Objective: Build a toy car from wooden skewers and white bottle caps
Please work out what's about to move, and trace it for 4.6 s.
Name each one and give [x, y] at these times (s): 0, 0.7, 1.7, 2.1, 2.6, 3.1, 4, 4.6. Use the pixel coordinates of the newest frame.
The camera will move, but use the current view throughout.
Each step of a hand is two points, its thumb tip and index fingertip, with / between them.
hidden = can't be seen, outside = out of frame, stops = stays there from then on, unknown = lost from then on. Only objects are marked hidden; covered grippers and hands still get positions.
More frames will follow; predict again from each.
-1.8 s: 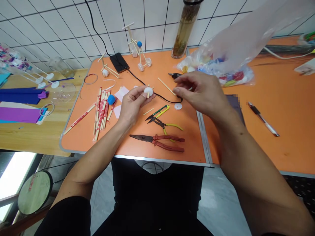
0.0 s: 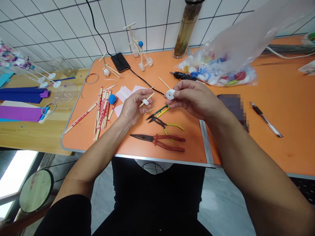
white bottle cap with hole: [170, 94] [160, 98] [161, 96] [158, 98] [166, 90] [159, 97] [156, 99] [150, 93]
left hand: [148, 98]/[151, 93] [162, 99]/[157, 101] [145, 94]/[151, 93] [144, 93]/[145, 93] [155, 94]/[155, 95] [155, 100]/[155, 103] [156, 101]/[158, 92] [156, 89]/[148, 94]
right hand: [167, 92]/[176, 93] [157, 96]/[160, 95] [160, 101]/[157, 93] [157, 102]/[153, 98] [162, 92]/[160, 87] [160, 94]/[155, 96] [154, 99]/[155, 98] [145, 109]/[146, 95]

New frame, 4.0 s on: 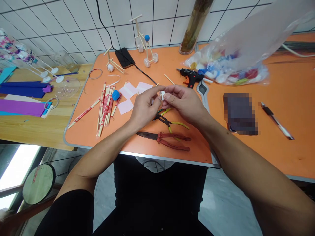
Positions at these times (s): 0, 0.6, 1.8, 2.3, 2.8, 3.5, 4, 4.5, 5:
short wooden skewer with white cap wheel: [155, 99] [157, 99] [163, 97] [172, 98] [172, 99] [170, 99] [171, 98] [169, 98] [172, 95]
white bottle cap with hole: [163, 96] [156, 90] [158, 93] [161, 93] [164, 92] [163, 92] stops
left hand: [161, 98]/[164, 89] [163, 85]/[153, 91] [164, 91]/[157, 96] [167, 94]/[163, 95] [169, 92]/[165, 95] [166, 88]/[164, 96] [166, 92]/[164, 92] [162, 95]/[164, 92] [161, 95]/[164, 89]
right hand: [161, 96]/[161, 94] [150, 106]/[151, 92] [164, 98]/[165, 102] [166, 96]/[166, 100] [170, 96]/[168, 98] [168, 96]/[167, 99] [168, 95]/[165, 98] [165, 94]/[164, 99] [166, 93]/[167, 99]

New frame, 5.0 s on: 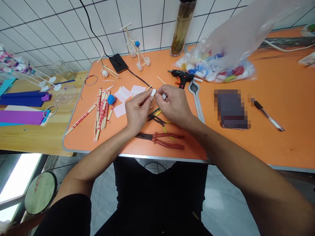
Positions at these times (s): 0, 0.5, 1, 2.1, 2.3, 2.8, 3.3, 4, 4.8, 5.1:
short wooden skewer with white cap wheel: [163, 96] [157, 94] [157, 100] [160, 100] [160, 98] [157, 91] [157, 91] [158, 91] [154, 100] [154, 100]
white bottle cap with hole: [154, 92] [153, 95] hidden [154, 102] [153, 100] [146, 92] [146, 91] [147, 90] hidden hidden
left hand: [153, 97]/[155, 91] [154, 92]/[154, 86] [158, 98]/[158, 95] [155, 102]/[157, 98] [154, 100]/[156, 95] [148, 90]/[148, 90] [148, 89]/[148, 87] [147, 88]/[150, 84] [152, 103]/[151, 103] [154, 104]/[152, 106]
right hand: [157, 95]/[159, 100] [149, 94]/[160, 99] [151, 100]/[158, 100] [155, 102]/[158, 99] [158, 99]/[158, 98] [160, 87]/[160, 90] [155, 89]/[162, 93] [155, 90]/[162, 93] [157, 99]/[158, 100] [149, 106]/[149, 98]

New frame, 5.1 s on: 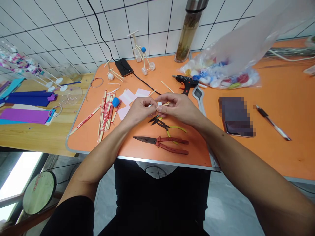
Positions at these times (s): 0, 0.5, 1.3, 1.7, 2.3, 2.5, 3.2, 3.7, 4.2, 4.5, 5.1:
short wooden skewer with white cap wheel: [159, 104] [161, 104] [163, 103] [166, 101] [168, 101] [167, 98] [167, 96] [161, 102] [154, 102] [156, 114] [159, 100]
left hand: [159, 108]/[157, 109] [160, 108]/[158, 110] [166, 107]/[160, 110] [166, 106]/[164, 107] [166, 109]/[167, 105] [166, 106]/[166, 101] [158, 90]/[162, 95] [165, 102]/[165, 97] [155, 105]/[157, 101] [155, 114]/[155, 116] [156, 93]/[165, 98]
right hand: [154, 110]/[154, 102] [155, 108]/[156, 105] [156, 107]/[156, 104] [160, 108]/[160, 103] [164, 105]/[162, 103] [162, 103]/[161, 96] [169, 93]/[170, 96] [164, 99]/[166, 104] [164, 97]/[161, 93] [160, 109]/[150, 108] [165, 105]/[162, 108]

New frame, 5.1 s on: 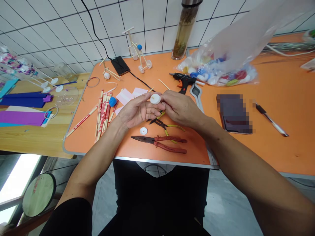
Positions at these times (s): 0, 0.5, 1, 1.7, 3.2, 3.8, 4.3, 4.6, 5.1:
short wooden skewer with white cap wheel: [156, 99] [154, 99] [155, 100] [155, 99] [155, 99] [154, 99] [151, 90] [146, 90] [130, 82]
left hand: [153, 91]/[162, 96] [154, 95]/[158, 97] [157, 98]/[159, 98] [155, 98]/[158, 97] [156, 99]/[159, 96] [155, 99]/[157, 97] [147, 83]/[151, 86] [153, 91]/[152, 90] [136, 81]/[139, 80]
right hand: [163, 104]/[159, 107] [159, 103]/[158, 106] [159, 103]/[158, 106] [159, 102]/[157, 105] [160, 101]/[158, 105] [159, 101]/[157, 104] [164, 96]/[161, 100] [156, 98]/[156, 102] [146, 130]/[144, 135]

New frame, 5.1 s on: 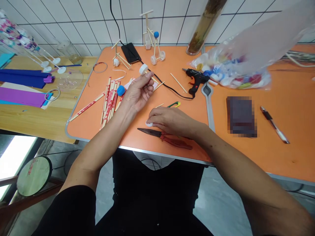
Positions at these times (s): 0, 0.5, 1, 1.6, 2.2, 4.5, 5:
short wooden skewer with white cap wheel: [144, 70] [144, 71] [147, 74] [147, 75] [147, 76] [148, 76] [149, 75]
white bottle cap with hole: [149, 124] [160, 101] [174, 101] [284, 88] [285, 88] hidden hidden
clear plastic bag of bottle caps: [237, 64] [237, 64] [237, 64] [237, 64] [244, 54] hidden hidden
left hand: [150, 70]/[153, 70] [151, 70]/[153, 73] [155, 75]/[153, 79] [151, 80]/[154, 80] [153, 79]/[153, 80] [155, 78]/[155, 81] [156, 78]/[155, 81]
right hand: [153, 123]/[150, 128] [160, 97]/[160, 108] [164, 102]/[171, 106] [282, 88]/[281, 83] outside/[303, 27] unknown

